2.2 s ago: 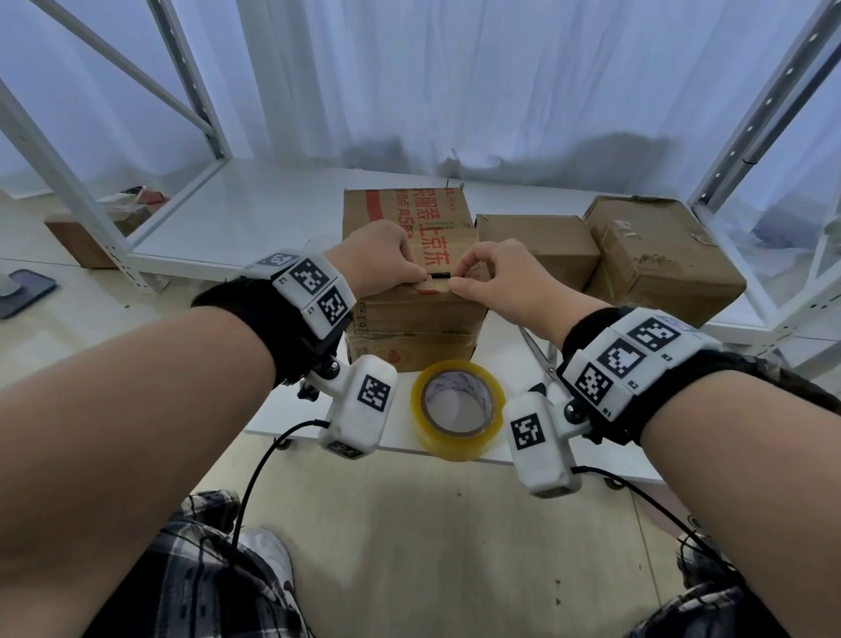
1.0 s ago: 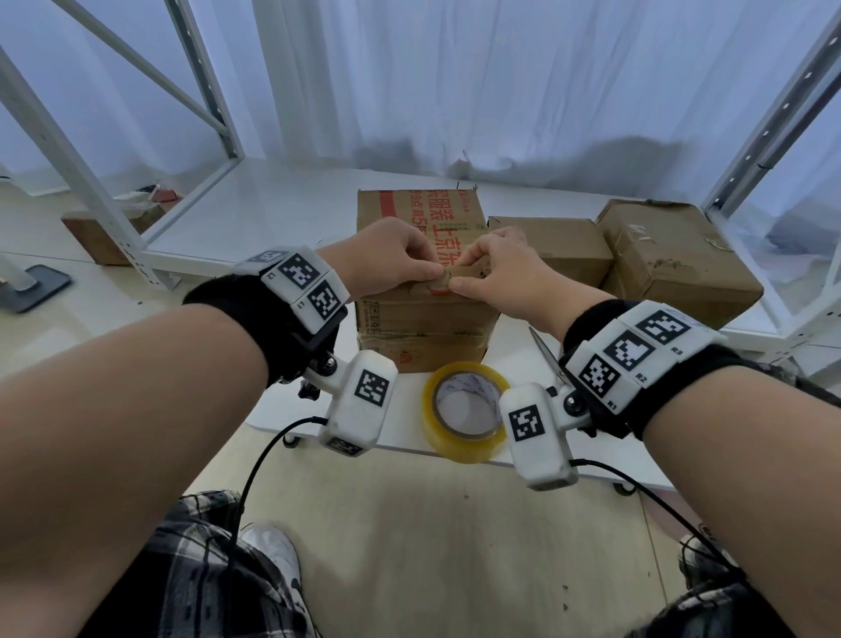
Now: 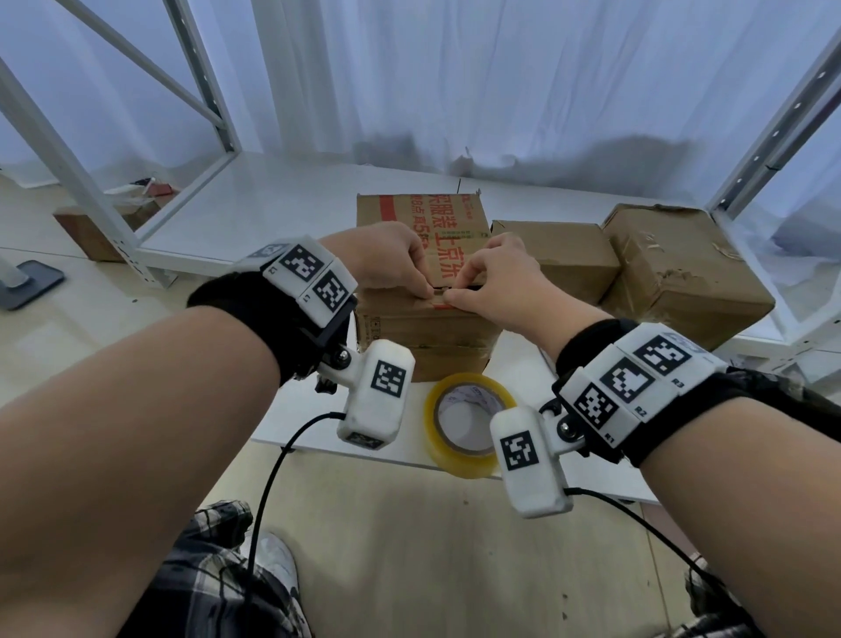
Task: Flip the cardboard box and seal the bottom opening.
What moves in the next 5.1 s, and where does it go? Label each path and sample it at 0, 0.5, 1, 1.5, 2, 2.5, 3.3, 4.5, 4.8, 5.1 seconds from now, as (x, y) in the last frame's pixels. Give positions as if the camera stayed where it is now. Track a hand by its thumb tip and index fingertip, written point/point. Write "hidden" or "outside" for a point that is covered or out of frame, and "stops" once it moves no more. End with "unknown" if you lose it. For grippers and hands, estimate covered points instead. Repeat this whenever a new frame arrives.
yellowish packing tape roll: (469, 424) (469, 424) (469, 424) (469, 424) (469, 424) (469, 424) (469, 424) (475, 425) (518, 411) (552, 357)
left hand: (436, 290)/(427, 281) (436, 280)/(426, 274) (433, 298)/(425, 278) (444, 273)/(426, 279) (440, 267)/(427, 276) (433, 262)/(413, 264) (442, 270)/(398, 234) (485, 479)/(465, 445) (514, 434)/(503, 419) (556, 386)/(547, 372)
right hand: (441, 293)/(455, 293) (456, 297)/(464, 297) (462, 288)/(466, 286) (470, 265)/(482, 255) (482, 278)/(491, 264) (483, 273)/(493, 277) (473, 266)/(483, 271) (542, 443)/(527, 401) (534, 434)/(559, 347) (568, 370)/(581, 305)

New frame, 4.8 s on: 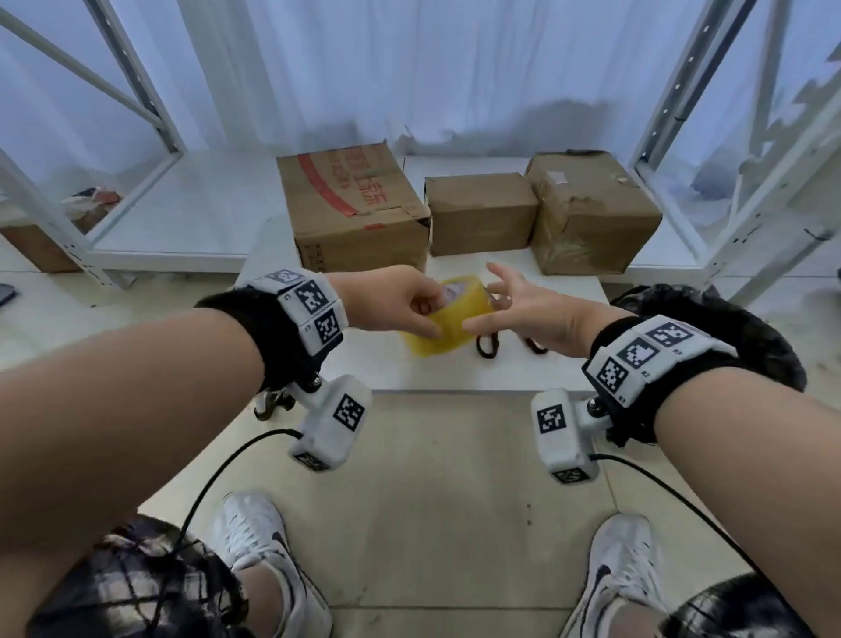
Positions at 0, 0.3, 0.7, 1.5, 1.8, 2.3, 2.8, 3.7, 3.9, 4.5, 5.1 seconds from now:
yellowish packing tape roll: (447, 316) (464, 258) (447, 271) (448, 267) (448, 258) (442, 258) (431, 261) (433, 273) (444, 294) (421, 306) (441, 313)
strip of clear tape: hidden hidden hidden hidden hidden hidden hidden (487, 207) (496, 210) (503, 211) (506, 215)
left hand: (443, 331)/(435, 324) (465, 276)/(460, 270) (463, 271)/(452, 275) (476, 247)/(455, 256) (479, 238)/(455, 245) (469, 237)/(451, 246) (467, 232)/(445, 243) (461, 240)/(445, 214) (467, 269)/(462, 225) (459, 263)/(479, 233) (480, 271)/(509, 240)
right hand: (460, 329)/(482, 266) (472, 261)/(487, 218) (459, 262)/(472, 232) (494, 226)/(483, 238) (499, 225)/(486, 226) (484, 220)/(481, 228) (497, 200)/(488, 202) (497, 161)/(509, 166) (515, 168)/(528, 171) (516, 151)/(526, 153) (530, 150)/(537, 152)

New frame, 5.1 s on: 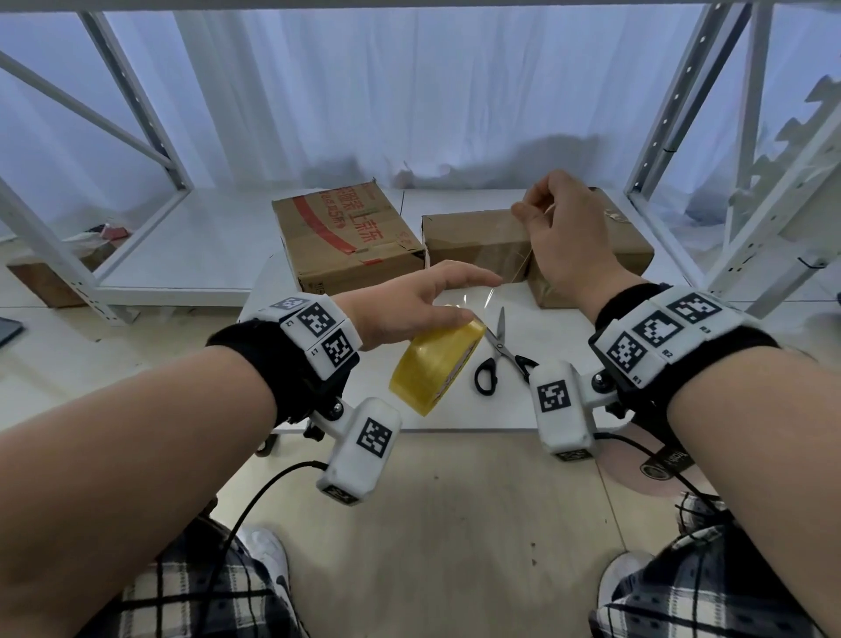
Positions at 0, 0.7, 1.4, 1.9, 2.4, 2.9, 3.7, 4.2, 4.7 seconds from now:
yellowish packing tape roll: (436, 362) (410, 387) (411, 372) (412, 355) (390, 314) (399, 338) (398, 342) (393, 342) (383, 370)
black-handled scissors: (501, 350) (501, 350) (496, 349) (519, 337) (524, 265) (488, 316) (488, 319) (509, 330) (513, 362)
strip of clear tape: (498, 263) (477, 311) (463, 301) (462, 276) (413, 246) (440, 273) (440, 275) (435, 274) (429, 325)
left hand: (474, 319)/(501, 287) (454, 352)/(468, 320) (448, 337)/(459, 307) (445, 311)/(456, 278) (420, 266)/(419, 219) (433, 305)/(442, 253) (436, 313)/(444, 260) (433, 317)/(437, 253) (433, 372)/(460, 333)
right hand: (519, 201)/(526, 203) (522, 317)/(532, 310) (497, 370)/(516, 349) (528, 345)/(539, 344) (509, 289)/(508, 285) (478, 339)/(480, 329) (481, 348)/(493, 337) (498, 362)/(514, 346) (497, 374)/(533, 377)

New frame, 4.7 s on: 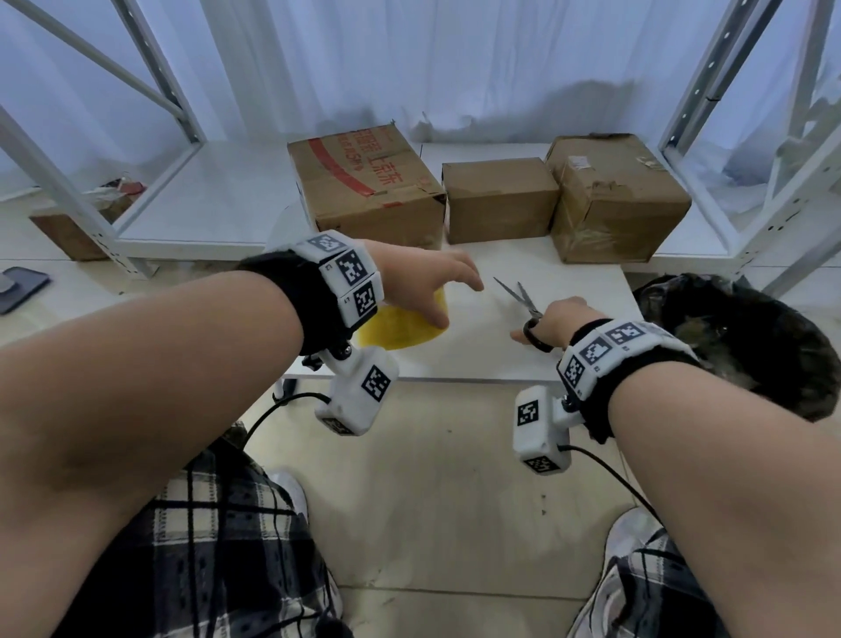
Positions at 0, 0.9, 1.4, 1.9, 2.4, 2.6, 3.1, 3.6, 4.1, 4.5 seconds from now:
yellowish packing tape roll: (401, 316) (390, 310) (390, 309) (396, 313) (413, 318) (412, 326) (406, 327) (416, 322) (425, 317) (440, 295)
black-handled scissors: (534, 313) (517, 309) stops
strip of clear tape: (449, 271) (437, 262) (450, 262) (454, 254) (460, 254) (455, 257) (445, 259) (457, 262) (506, 235) (559, 212)
left hand: (452, 318)/(480, 281) (441, 303)/(466, 265) (437, 309)/(471, 280) (440, 316)/(479, 287) (462, 310)/(470, 283) (460, 309)/(460, 264) (454, 309)/(462, 206) (455, 302)/(467, 212) (450, 290)/(482, 223) (443, 286)/(461, 225)
right hand: (516, 326)/(553, 330) (513, 329)/(547, 321) (486, 277)/(450, 260) (466, 254)/(443, 247) (474, 258)/(465, 240) (470, 255)/(462, 246) (452, 275)/(446, 272) (468, 265)/(468, 267) (525, 231)/(531, 223) (571, 192)/(572, 193)

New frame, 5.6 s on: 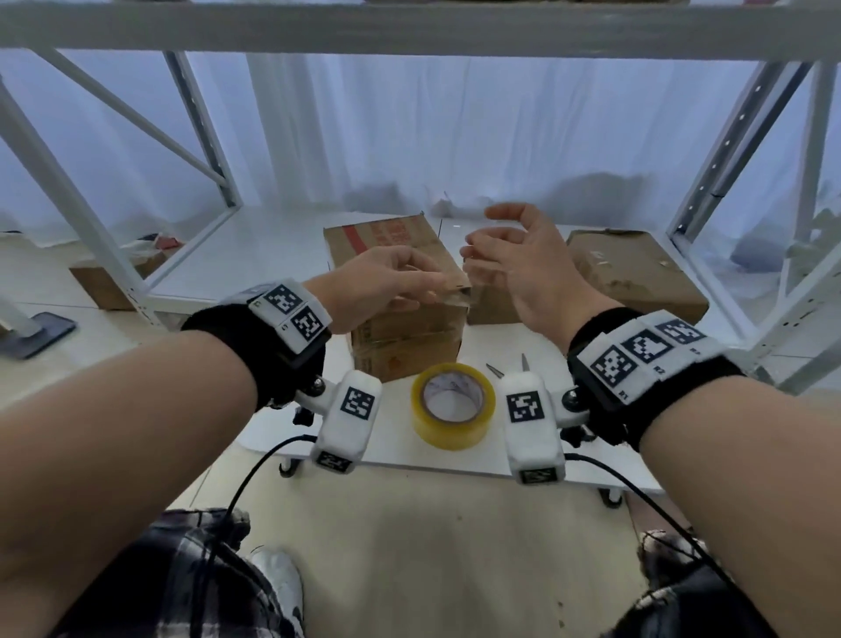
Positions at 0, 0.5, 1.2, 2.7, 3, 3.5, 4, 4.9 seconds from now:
strip of clear tape: (459, 272) (467, 286) (455, 290) (431, 263) (432, 275) (432, 278) (438, 281) (439, 287)
left hand: (448, 280)/(444, 277) (401, 274)/(344, 255) (430, 296)/(425, 284) (397, 257)/(396, 253) (397, 272)/(396, 264) (406, 268)/(398, 275) (411, 269)/(401, 282) (424, 281)/(401, 285)
right hand: (472, 237)/(485, 214) (478, 275)/(482, 257) (479, 287)/(483, 267) (469, 243)/(489, 238) (461, 256)/(472, 250) (464, 270)/(467, 272) (469, 276)/(474, 277) (465, 276)/(475, 279)

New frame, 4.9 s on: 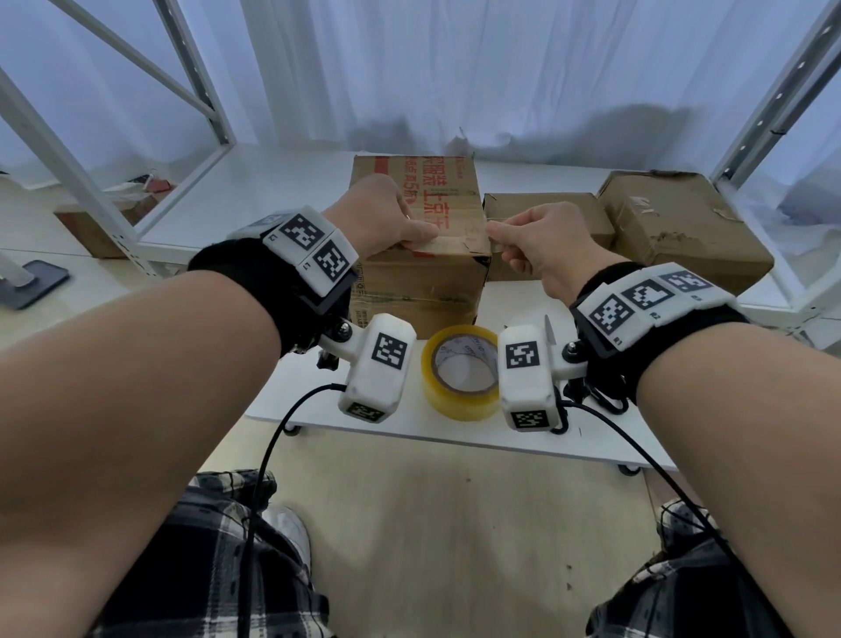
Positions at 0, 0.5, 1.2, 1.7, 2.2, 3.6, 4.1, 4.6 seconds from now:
strip of clear tape: (456, 238) (455, 241) (460, 241) (458, 242) (457, 245) (443, 243) (436, 245) (425, 244)
left hand: (439, 230)/(412, 235) (439, 232)/(413, 231) (439, 234)/(415, 230) (439, 232)/(416, 229) (440, 232)/(417, 229) (432, 224)/(406, 229) (427, 218)/(410, 219) (379, 219)/(348, 204)
right hand: (488, 225)/(499, 228) (485, 231)/(497, 234) (499, 231)/(500, 235) (488, 231)/(490, 237) (523, 220)/(511, 210) (464, 215)/(487, 224) (437, 284)/(449, 216) (427, 281)/(435, 214)

